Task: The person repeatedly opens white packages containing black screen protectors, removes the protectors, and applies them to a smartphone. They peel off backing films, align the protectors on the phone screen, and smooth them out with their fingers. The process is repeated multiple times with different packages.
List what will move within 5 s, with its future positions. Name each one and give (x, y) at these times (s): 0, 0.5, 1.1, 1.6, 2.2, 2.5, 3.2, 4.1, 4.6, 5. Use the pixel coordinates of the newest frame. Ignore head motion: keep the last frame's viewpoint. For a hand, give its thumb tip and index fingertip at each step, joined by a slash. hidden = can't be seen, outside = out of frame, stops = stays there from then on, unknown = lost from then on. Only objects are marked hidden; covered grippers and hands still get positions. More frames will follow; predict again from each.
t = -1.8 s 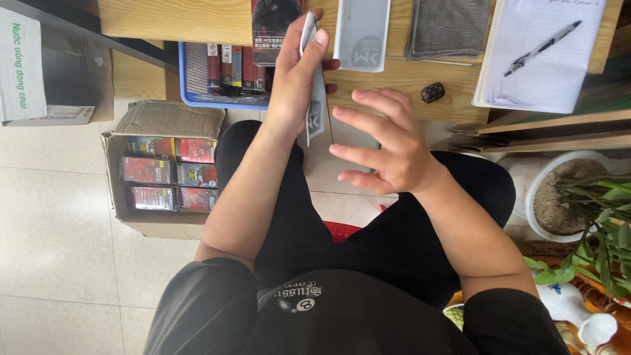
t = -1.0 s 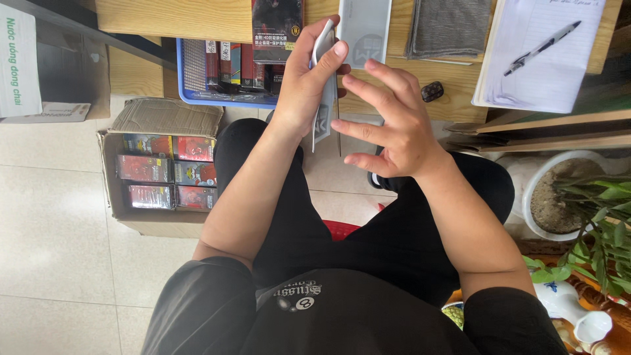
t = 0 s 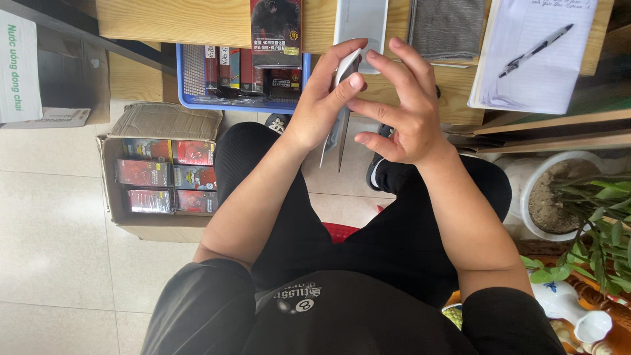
white paper sleeve: (335, 106) (343, 108) (346, 107) (346, 108) (342, 101) (327, 97) (321, 70) (354, 87) (355, 97) (355, 100)
black screen protector with eagle print: (347, 113) (352, 114) (354, 114) (358, 116) (358, 108) (343, 99) (407, 64) (426, 80) (415, 85) (411, 88)
left hand: (361, 81)/(365, 48) (383, 119)/(376, 50) (384, 119)/(377, 50) (386, 116)/(380, 53) (380, 100)/(365, 43) (358, 73)/(332, 40) (308, 46)/(323, 50) (350, 66)/(348, 87) (360, 73)/(356, 92) (377, 77)/(374, 98)
right hand: (359, 140)/(347, 104) (372, 129)/(358, 97) (379, 129)/(365, 92) (386, 124)/(374, 82) (400, 82)/(400, 37) (356, 96)/(357, 60) (439, 60)/(386, 48) (466, 77)/(410, 66) (466, 75)/(378, 81) (459, 79)/(383, 72)

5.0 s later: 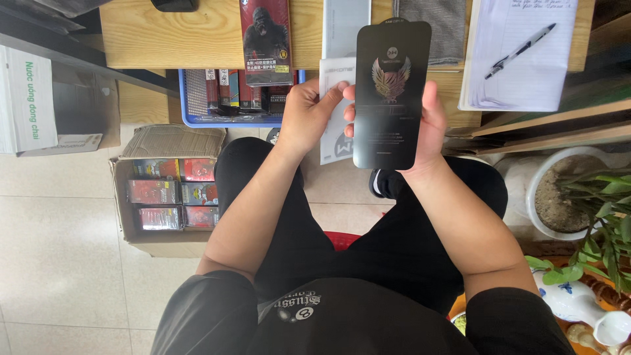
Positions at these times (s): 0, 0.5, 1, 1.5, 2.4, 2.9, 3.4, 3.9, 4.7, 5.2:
white paper sleeve: (338, 110) (335, 109) (333, 109) (335, 108) (336, 100) (337, 92) (336, 90) (342, 83) (343, 97) (349, 101)
black screen protector with eagle print: (389, 96) (386, 99) (373, 104) (366, 102) (362, 103) (365, 118) (375, 118) (461, 78) (419, 90) (412, 92)
left hand: (357, 88)/(357, 107) (355, 88)/(355, 107) (352, 91)/(354, 107) (344, 85)/(347, 101) (337, 81)/(338, 94) (336, 82)/(333, 89) (338, 83)/(334, 91) (343, 95)/(342, 92) (340, 106)/(352, 92) (344, 109)/(354, 104)
right hand: (434, 84)/(362, 83) (422, 98)/(370, 76) (396, 117)/(364, 78) (368, 121)/(363, 70) (342, 136)/(386, 68) (341, 148)/(407, 98) (345, 145)/(421, 106) (467, 103)/(511, 29) (426, 104)/(457, 17) (418, 106)/(450, 15)

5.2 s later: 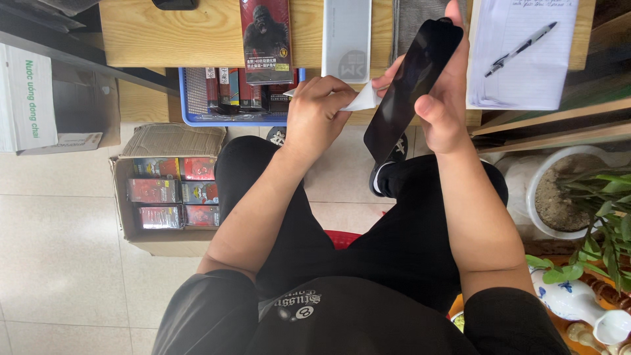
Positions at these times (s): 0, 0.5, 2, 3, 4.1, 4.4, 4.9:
white paper sleeve: (350, 100) (351, 103) (350, 103) (352, 94) (344, 97) (348, 97) (354, 120)
black screen protector with eagle print: (413, 91) (404, 95) (406, 101) (472, 56) (440, 56) (435, 59) (380, 72)
left hand: (345, 107)/(354, 103) (356, 109)/(358, 112) (358, 114)/(361, 109) (353, 104)/(356, 100) (356, 100)/(354, 93) (360, 101)/(358, 93) (359, 94)/(349, 119)
right hand: (419, 105)/(452, 13) (406, 117)/(440, 19) (411, 130)/(442, 27) (508, 52)/(484, 32) (458, 48)/(509, 18) (443, 56)/(516, 20) (412, 69)/(420, 36)

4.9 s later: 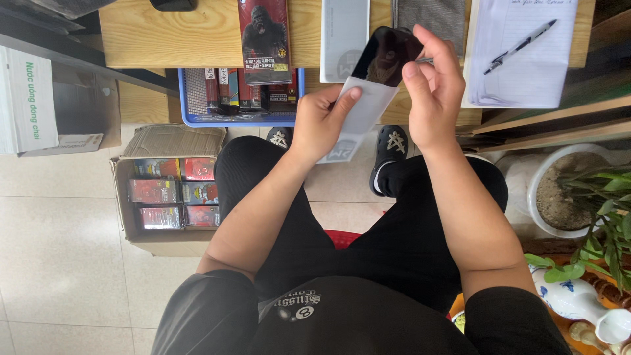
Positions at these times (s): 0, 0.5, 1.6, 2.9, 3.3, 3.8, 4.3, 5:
white paper sleeve: (353, 120) (353, 123) (378, 153) (365, 171) (359, 153) (350, 139) (345, 134) (353, 117)
black screen protector with eagle print: (378, 72) (368, 69) (418, 91) (399, 103) (373, 98) (357, 88) hidden hidden
left hand: (357, 94)/(348, 119) (352, 89)/(356, 109) (387, 149)/(393, 137) (383, 134)/(385, 131) (366, 111)/(365, 114) (355, 98)/(350, 104) (347, 93)/(347, 93) (361, 106)/(361, 96)
right hand: (410, 68)/(418, 35) (386, 91)/(384, 69) (464, 39)/(427, 37) (450, 42)/(413, 41) (396, 72)/(373, 81) (380, 88)/(362, 79) (354, 115)/(353, 88) (365, 98)/(367, 79)

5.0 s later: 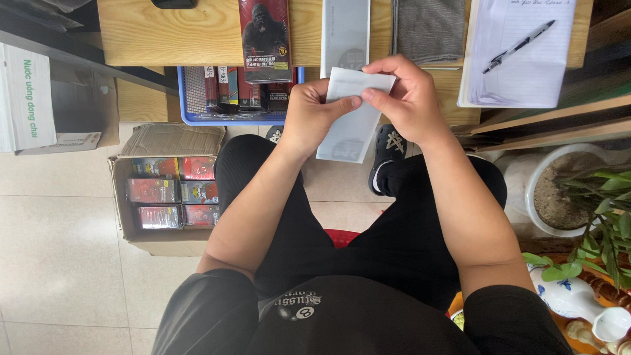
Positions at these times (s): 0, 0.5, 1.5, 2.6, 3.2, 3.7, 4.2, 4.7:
white paper sleeve: (354, 115) (327, 89) (385, 101) (307, 82) (368, 97) (300, 54) (262, 25) (273, 28)
left hand: (362, 104)/(362, 94) (328, 70)/(326, 66) (374, 102)/(358, 111) (261, 31)/(263, 69) (366, 99)/(362, 97) (299, 67)/(293, 50) (250, 55)/(252, 19) (306, 66)/(287, 24)
right hand: (366, 96)/(368, 77) (329, 148)/(322, 125) (427, 39)/(417, 76) (327, 128)/(326, 147) (383, 66)/(375, 85) (416, 41)/(414, 62) (386, 74)/(401, 85) (407, 71)/(425, 81)

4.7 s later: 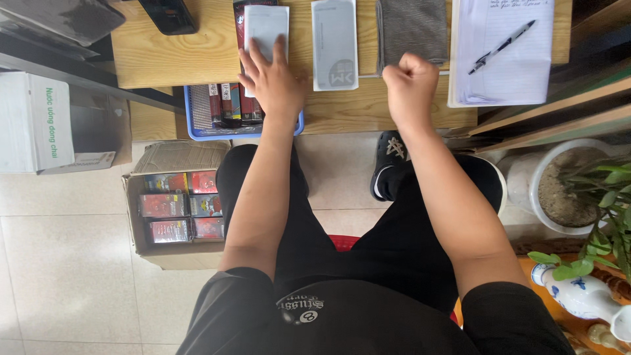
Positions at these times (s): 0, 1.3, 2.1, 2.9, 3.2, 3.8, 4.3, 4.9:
white paper sleeve: (335, 44) (335, 44) (337, 46) (313, 98) (334, 102) (336, 102) (342, 118) (371, 152)
black screen protector: hidden hidden hidden hidden hidden (336, 37) (350, 51) (398, 94)
left hand: (300, 80)/(280, 43) (357, 98)/(344, 60) (298, 76)/(306, 76) (279, 70)/(340, 62) (302, 69)/(364, 83) (298, 75)/(369, 91) (320, 93)/(372, 99) (348, 123)/(411, 144)
right hand: (393, 78)/(409, 86) (391, 57)/(374, 41) (350, 70)/(360, 79) (334, 128)/(336, 138) (323, 142)/(327, 150) (331, 141)/(335, 135) (387, 99)/(372, 92) (437, 109)/(386, 64)

